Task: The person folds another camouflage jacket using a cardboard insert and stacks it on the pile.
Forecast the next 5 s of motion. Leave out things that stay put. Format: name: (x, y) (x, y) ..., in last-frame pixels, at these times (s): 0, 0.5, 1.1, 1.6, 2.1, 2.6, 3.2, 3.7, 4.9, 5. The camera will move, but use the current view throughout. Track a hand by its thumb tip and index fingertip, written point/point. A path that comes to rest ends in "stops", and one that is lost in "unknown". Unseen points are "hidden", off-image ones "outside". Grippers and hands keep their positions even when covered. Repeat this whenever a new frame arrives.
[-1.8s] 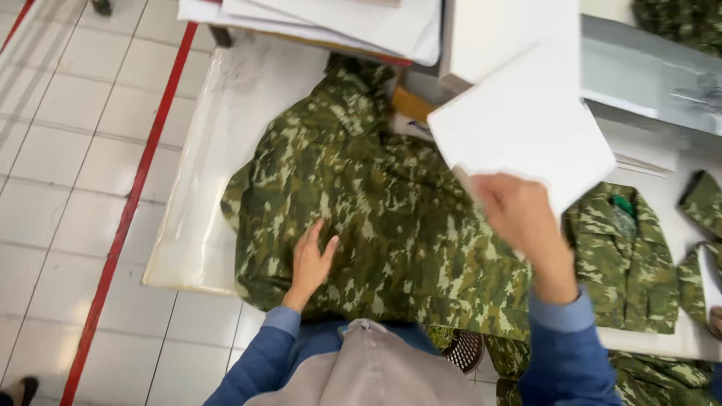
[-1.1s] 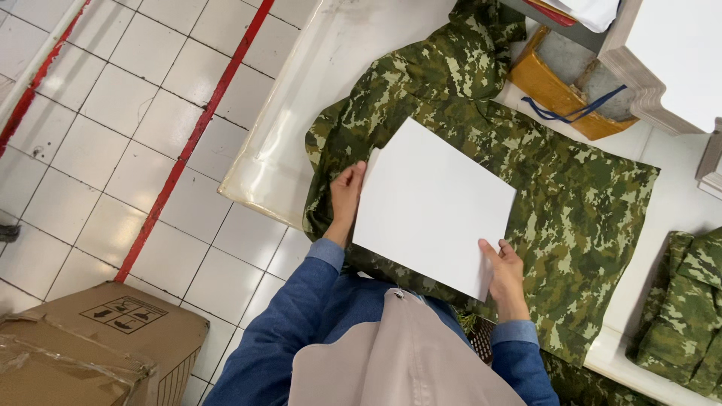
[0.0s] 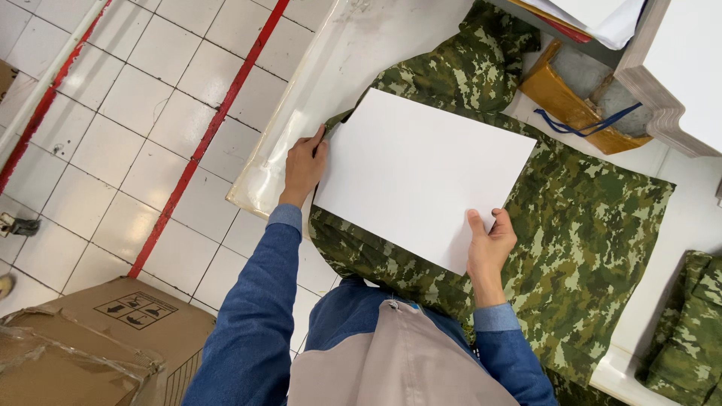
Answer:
white cardboard insert: (420, 178) (414, 173) (415, 172) (416, 173) (429, 150) stops
green camouflage jacket: (496, 209) (496, 209) (496, 209) (496, 209) (496, 209) (522, 201) (506, 199) (524, 202) (552, 201) (552, 197)
left hand: (323, 146)/(322, 131) (348, 166)/(337, 142) (334, 193)/(309, 193) (335, 191)/(312, 194) (324, 237)/(289, 242) (424, 193)/(389, 198) (388, 272)/(368, 275) (368, 185)/(364, 171) (376, 177)/(363, 175) (377, 175)/(369, 171)
right hand: (470, 215)/(486, 216) (451, 213)/(474, 208) (439, 228)/(448, 208) (431, 233)/(448, 210) (427, 235)/(447, 213) (432, 234)/(437, 218) (446, 229)/(446, 227) (445, 228)/(448, 228) (613, 278)/(634, 280) (603, 231)/(614, 231)

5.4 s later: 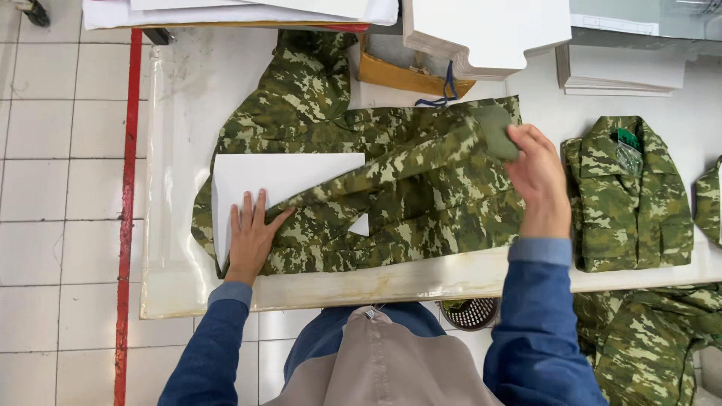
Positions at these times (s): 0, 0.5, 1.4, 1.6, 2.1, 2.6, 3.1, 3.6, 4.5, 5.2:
green camouflage jacket: (367, 192) (365, 188) (368, 208) (366, 215) (371, 208) (371, 209) (387, 218) (385, 215) (372, 216) (376, 210)
left hand: (267, 230)/(292, 212) (267, 237)/(288, 197) (252, 229)/(250, 219) (252, 197)/(250, 181) (301, 208)/(278, 172) (304, 214)/(277, 174) (332, 215)/(307, 175) (301, 231)/(312, 179) (267, 230)/(265, 216) (284, 216)/(279, 226)
right hand: (513, 131)/(512, 138) (424, 150)/(423, 150) (345, 291)/(349, 278) (342, 292)/(353, 294) (439, 155)/(480, 142) (464, 194)/(483, 188) (452, 192)/(451, 194) (490, 225)/(494, 229) (295, 253)/(302, 233) (297, 243)/(304, 244)

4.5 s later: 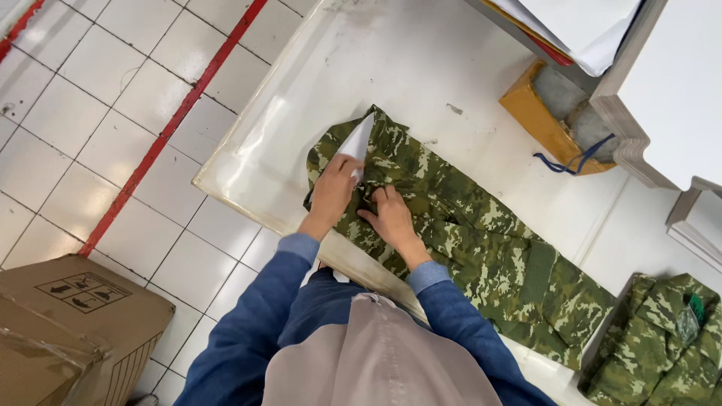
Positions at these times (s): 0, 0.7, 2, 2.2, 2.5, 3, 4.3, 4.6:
green camouflage jacket: (451, 231) (458, 228) (458, 223) (458, 223) (458, 223) (458, 223) (484, 255) (404, 189)
small clear plastic clip: hidden hidden (387, 180) (374, 184) (365, 179) hidden (376, 174) hidden
left hand: (353, 183)/(361, 171) (374, 181)/(362, 186) (370, 191)/(356, 186) (367, 191)/(357, 185) (364, 192)/(359, 186) (360, 191)/(358, 189) (459, 254)/(470, 226) (421, 258)/(432, 229)
right hand: (361, 218)/(376, 205) (375, 211)/(377, 215) (396, 187)/(392, 184) (379, 193)/(376, 179) (377, 183)/(369, 180) (365, 173)/(366, 178) (627, 343)/(628, 334) (390, 140)/(394, 142)

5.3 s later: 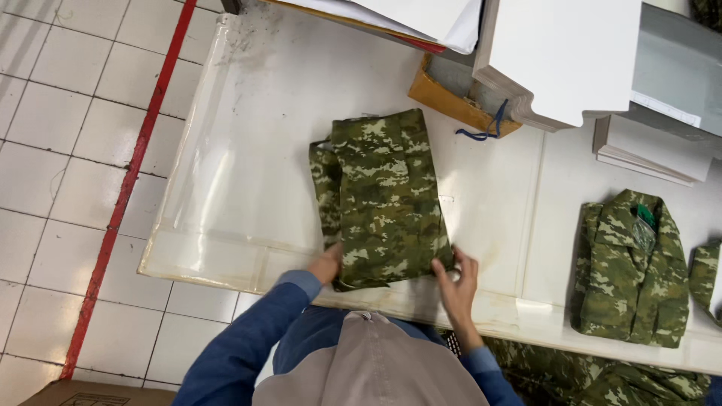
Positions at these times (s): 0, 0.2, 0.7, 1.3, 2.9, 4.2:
green camouflage jacket: (381, 201) (378, 212) (401, 219) (412, 234) (421, 226) (450, 234)
left hand: (343, 266)/(342, 260) (310, 232)/(321, 217) (340, 256)/(336, 264) (399, 201)/(383, 195) (409, 167)/(398, 165) (400, 221)/(393, 216)
right hand: (435, 267)/(449, 250) (412, 299)/(424, 287) (443, 281)/(444, 286) (467, 212)/(479, 210) (467, 180)/(473, 186) (536, 108)/(532, 104)

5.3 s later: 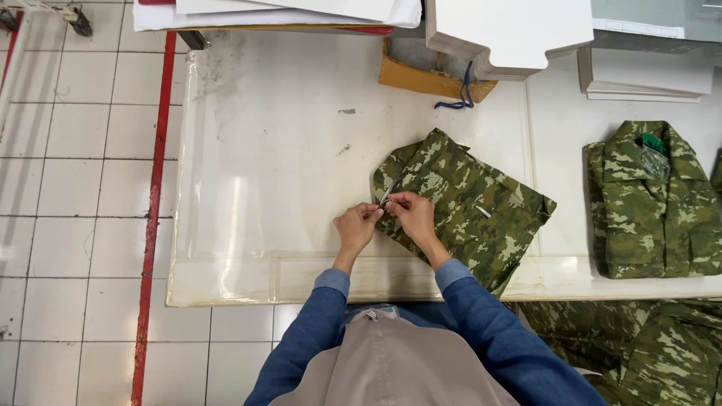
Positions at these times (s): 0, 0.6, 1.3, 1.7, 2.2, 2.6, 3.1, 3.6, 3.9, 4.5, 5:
green camouflage jacket: (463, 212) (455, 201) (422, 212) (421, 206) (423, 206) (421, 212) (423, 207) (430, 221) (466, 222) (477, 235) outside
small clear plastic clip: (384, 203) (371, 203) (348, 197) (348, 197) (348, 197) hidden hidden hidden hidden hidden hidden
small clear plastic clip: (483, 211) (483, 211) (403, 175) (406, 143) (405, 144) hidden hidden hidden hidden hidden hidden
left hand: (380, 216)/(379, 213) (368, 212)/(368, 208) (388, 176)/(377, 159) (390, 168)/(388, 148) (392, 152)/(391, 143) (379, 162)/(378, 153) (386, 153)/(384, 155) (392, 161)/(385, 149) (389, 127)/(396, 132) (419, 191)/(401, 177) (662, 134)/(646, 111)
right hand: (391, 208)/(390, 202) (387, 209)/(390, 211) (407, 178)/(405, 178) (404, 151)/(409, 141) (408, 151)/(409, 146) (389, 146)/(390, 146) (491, 204)/(504, 199) (468, 259)/(484, 251) (511, 286)/(510, 302) (504, 283)/(519, 285) (708, 275)/outside

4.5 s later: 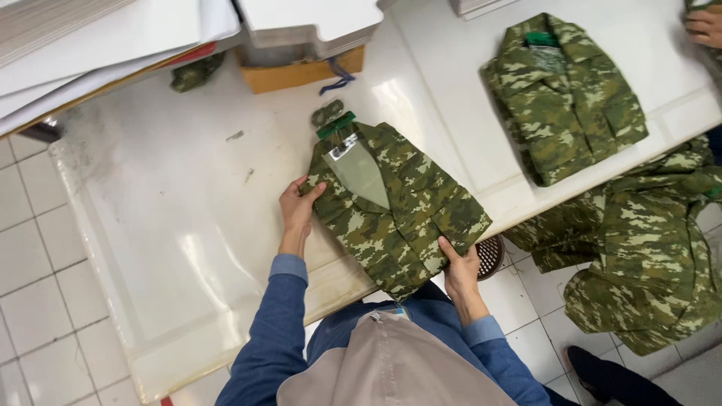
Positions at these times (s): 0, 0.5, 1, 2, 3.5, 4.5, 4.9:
green camouflage jacket: (395, 206) (587, 74) (589, 83) stops
green camouflage jacket: (637, 248) (637, 248) (637, 248) (509, 227) (410, 219) (328, 208) (325, 204)
left hand: (327, 187)/(308, 179) (521, 35)/(498, 17) (497, 142)/(486, 136) (368, 296)/(353, 257) unknown
right hand: (441, 238)/(458, 232) (619, 147)/(638, 148) (653, 187)/(648, 201) (365, 251)/(367, 215) outside (511, 207)/(538, 218) (371, 221)/(363, 196)

